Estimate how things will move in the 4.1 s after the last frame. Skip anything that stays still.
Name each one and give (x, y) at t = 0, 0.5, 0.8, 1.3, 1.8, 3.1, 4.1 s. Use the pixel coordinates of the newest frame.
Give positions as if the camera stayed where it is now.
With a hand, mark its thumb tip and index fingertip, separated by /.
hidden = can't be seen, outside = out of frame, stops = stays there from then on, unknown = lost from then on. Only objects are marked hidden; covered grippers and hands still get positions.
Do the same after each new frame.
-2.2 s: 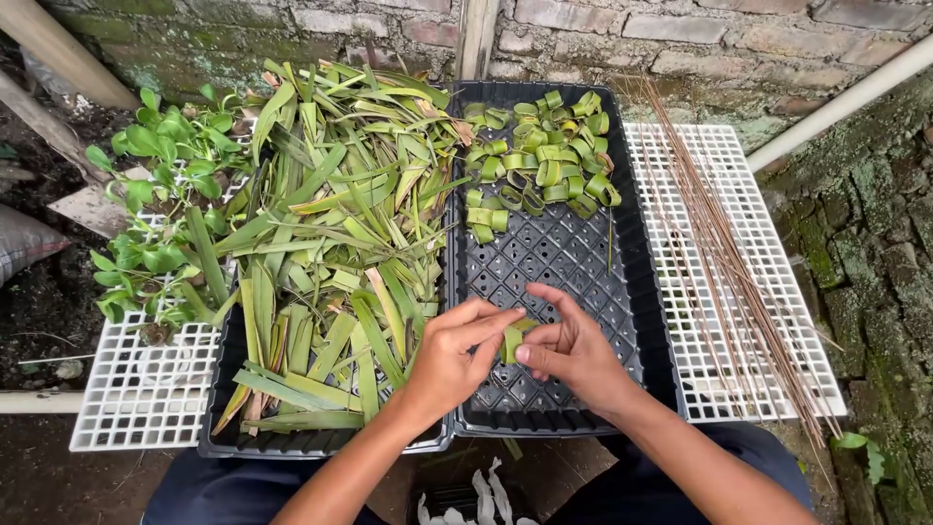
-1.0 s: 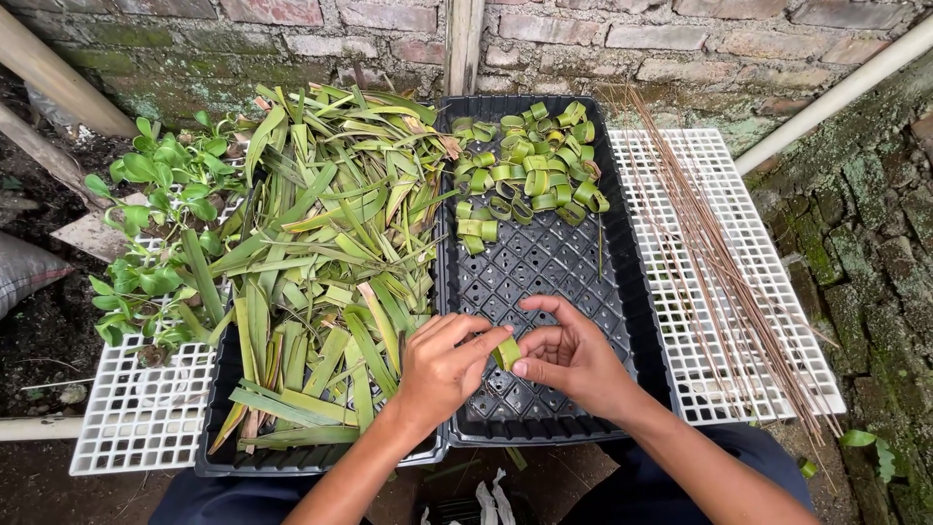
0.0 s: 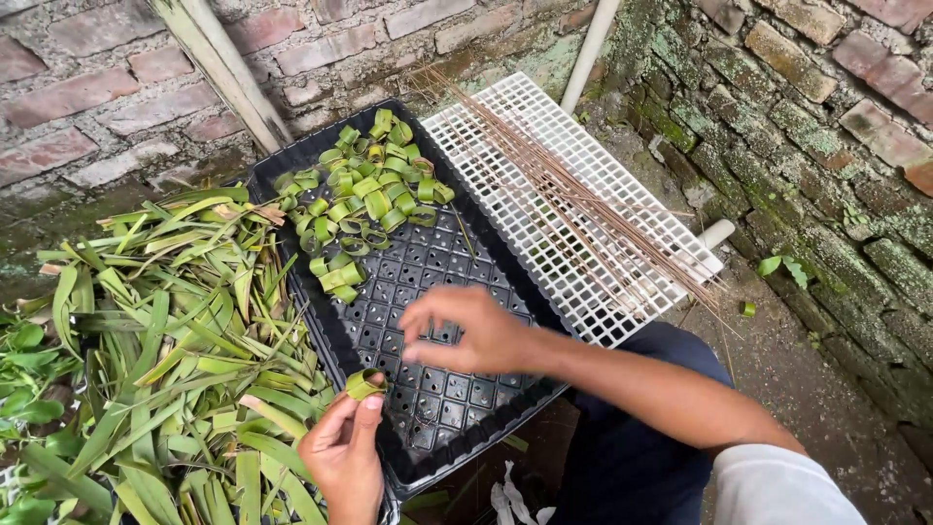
green leaf strip curled into a ring: (362, 385) (362, 387) (353, 388) (328, 393) stops
left hand: (375, 397)/(376, 390) (372, 401)/(369, 392) (362, 398)/(362, 385) (340, 408)/(332, 398) (337, 402)/(330, 389) (337, 399)/(326, 381) (336, 410)/(327, 396)
right hand: (406, 356)/(398, 331) (507, 183)/(508, 187) (528, 171)/(522, 190) (561, 151)/(556, 155) (563, 168)/(574, 176) (572, 183)/(584, 189) (590, 178)/(590, 189)

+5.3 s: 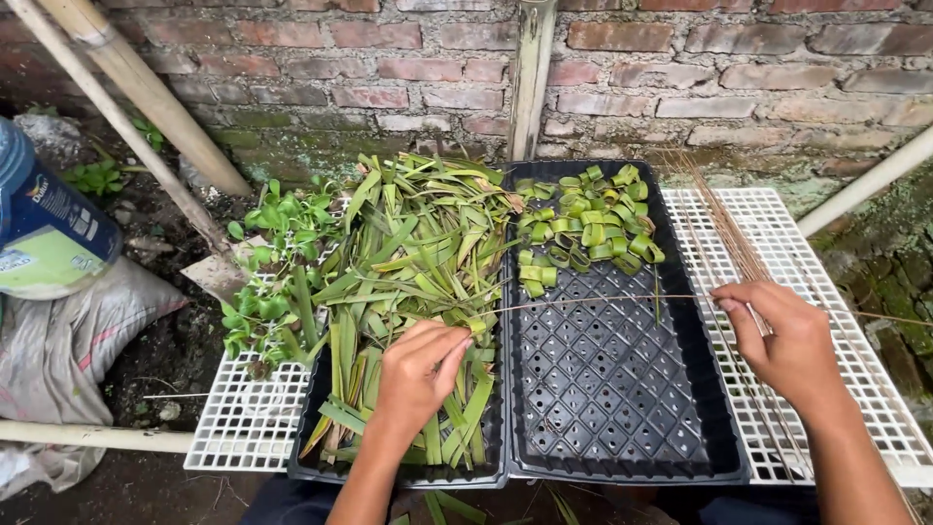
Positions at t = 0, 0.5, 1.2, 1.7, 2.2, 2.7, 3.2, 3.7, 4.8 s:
green leaf strip curled into a ring: (477, 327) (571, 381) (614, 428) (555, 388) (589, 416) (621, 462) (567, 408) (563, 436) hidden
thin brown palm-rib stick: (700, 296) (748, 346) (762, 362) (792, 346) (757, 349) (763, 400) (925, 366) (907, 369) hidden
left hand: (465, 344)/(472, 335) (559, 391)/(563, 388) (604, 436)/(610, 437) (554, 410)/(558, 406) (582, 428)/(584, 423) (614, 468)/(617, 465) (567, 427)/(575, 413) (552, 441)/(569, 442) (596, 432)/(602, 421)
right hand: (727, 307)/(715, 294) (601, 362)/(596, 354) (583, 370)/(590, 367) (623, 356)/(616, 350) (608, 371)/(605, 368) (581, 384)/(575, 387) (671, 337)/(679, 351) (675, 341)/(674, 344) outside

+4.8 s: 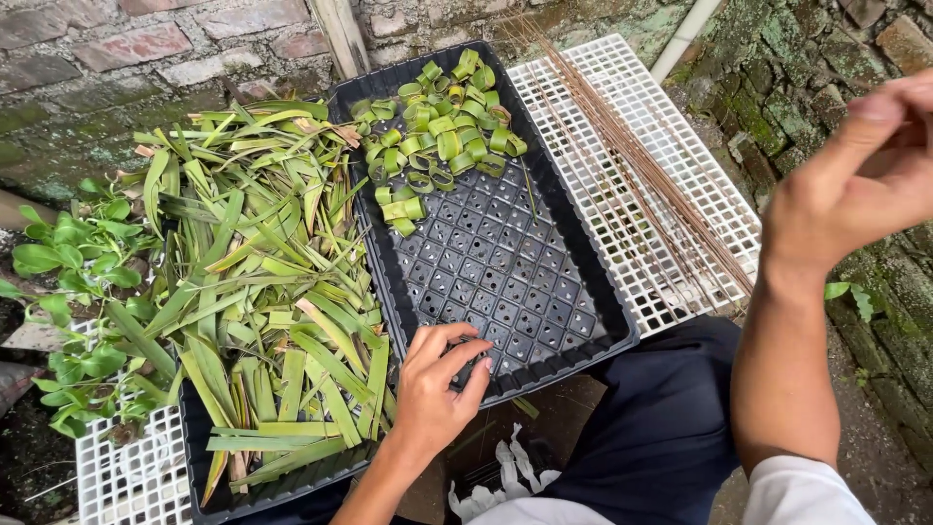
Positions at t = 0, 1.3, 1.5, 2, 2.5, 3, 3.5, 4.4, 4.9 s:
thin brown palm-rib stick: hidden (275, 394) (275, 403) (308, 451) (345, 446) (266, 460) (281, 470) (266, 496) (284, 480)
left hand: (486, 358)/(490, 344) (405, 323)/(419, 313) (406, 339)/(421, 319) (401, 357)/(417, 331) (429, 364)/(436, 329) (368, 350)/(386, 330) (381, 363)/(397, 342) (391, 369)/(394, 354) (419, 375)/(428, 358)
right hand: (889, 93)/(879, 97) (533, 359)/(524, 335) (491, 305)/(489, 302) (472, 292)/(474, 289) (433, 270)/(425, 276) (550, 143)/(548, 158) (455, 289)/(462, 284) (487, 281)/(472, 248) (479, 333)/(454, 318)

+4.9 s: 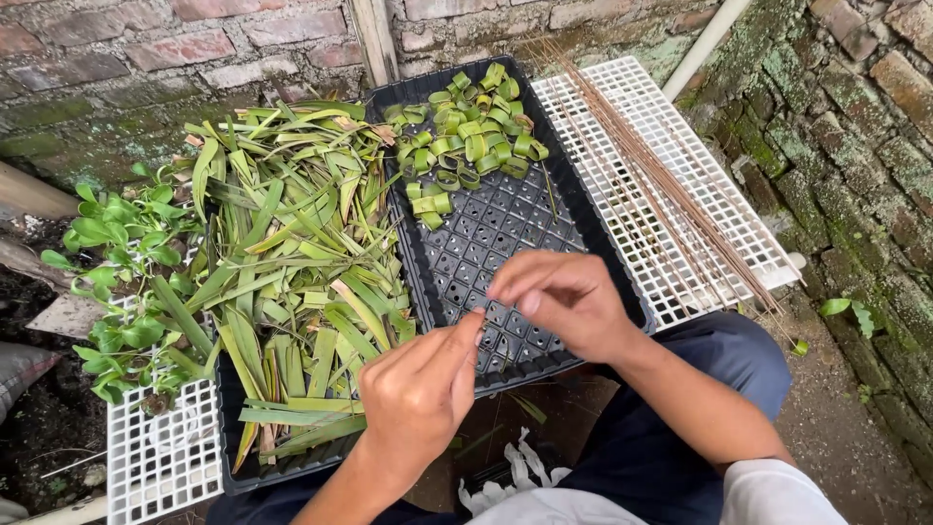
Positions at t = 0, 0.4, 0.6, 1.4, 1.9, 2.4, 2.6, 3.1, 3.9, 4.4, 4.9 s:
green leaf strip curled into a ring: hidden hidden hidden (450, 283) (475, 297) (486, 307) (483, 308) (480, 305) (487, 281) (413, 273) (410, 273)
thin brown palm-rib stick: (350, 416) (406, 340) (428, 311) (490, 228) stops
left hand: (472, 329)/(480, 314) (462, 310)/(482, 290) (475, 338)/(499, 315) (455, 277)/(452, 267) (465, 285)/(475, 270) (458, 291)/(482, 289) (453, 290)/(479, 288) (460, 290)/(479, 285) (491, 300)/(491, 294) (428, 294)/(427, 284) (423, 289)/(419, 272)

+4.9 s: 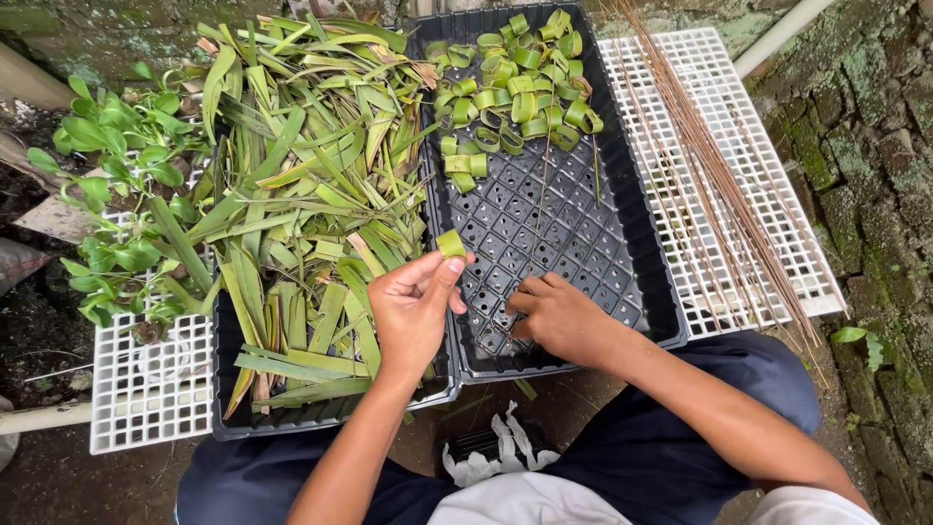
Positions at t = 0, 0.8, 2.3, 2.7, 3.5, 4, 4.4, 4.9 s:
green leaf strip curled into a ring: (450, 245) (415, 228) (484, 275) (494, 280) stops
thin brown palm-rib stick: (538, 222) (530, 222) (623, 298) (626, 301) (640, 294) (637, 302) (637, 291) (640, 292)
left hand: (459, 262)/(456, 243) (426, 244)/(422, 225) (487, 293)/(496, 275) (487, 296)/(502, 284) (485, 295)/(503, 279) (484, 292)/(507, 273) (486, 290)/(494, 279) (485, 291)/(506, 282)
right hand: (513, 334)/(523, 334) (510, 331)/(526, 330) (509, 290)/(505, 297) (509, 289)/(505, 299) (514, 284)/(501, 284) stops

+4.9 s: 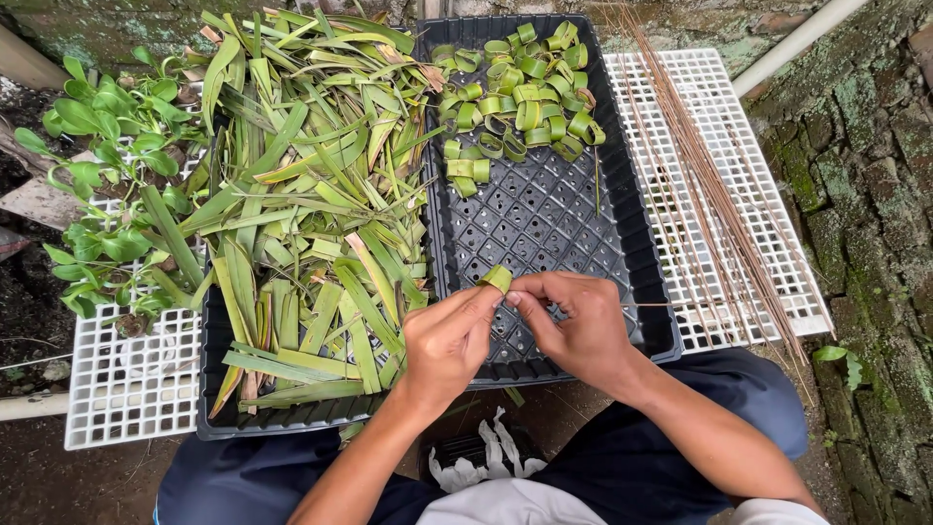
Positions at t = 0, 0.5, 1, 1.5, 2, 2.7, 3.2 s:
green leaf strip curled into a ring: (497, 279) (496, 277) (504, 292) (509, 301) (506, 291) (451, 257) (533, 194)
thin brown palm-rib stick: (653, 305) (649, 294) (648, 279) (648, 270) (661, 271) (681, 361) (778, 308)
left hand: (487, 296)/(509, 288) (487, 297)/(497, 289) (497, 308)/(503, 302) (501, 311)/(511, 304) (504, 313)/(512, 292) (456, 274)/(459, 264) (529, 211)/(539, 206)
right hand: (514, 289)/(505, 291) (517, 288)/(507, 289) (511, 303)/(506, 306) (516, 309)/(507, 310) (522, 299)/(518, 302) (523, 315)/(511, 299) (637, 262)/(629, 269)

